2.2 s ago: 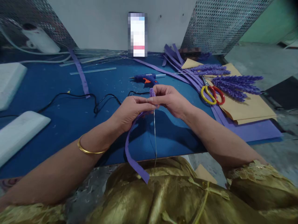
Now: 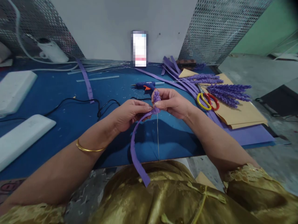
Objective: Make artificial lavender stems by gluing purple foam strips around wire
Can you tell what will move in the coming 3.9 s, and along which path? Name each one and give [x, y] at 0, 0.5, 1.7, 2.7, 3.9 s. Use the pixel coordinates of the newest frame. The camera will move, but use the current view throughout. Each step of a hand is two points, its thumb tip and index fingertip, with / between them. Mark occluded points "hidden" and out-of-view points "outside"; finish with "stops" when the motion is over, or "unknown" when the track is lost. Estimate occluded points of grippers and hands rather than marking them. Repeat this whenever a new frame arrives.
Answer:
right hand: [154, 106]/[156, 102] [148, 103]/[156, 100] [145, 104]/[157, 102] [156, 101]/[153, 96] [147, 104]/[154, 100]

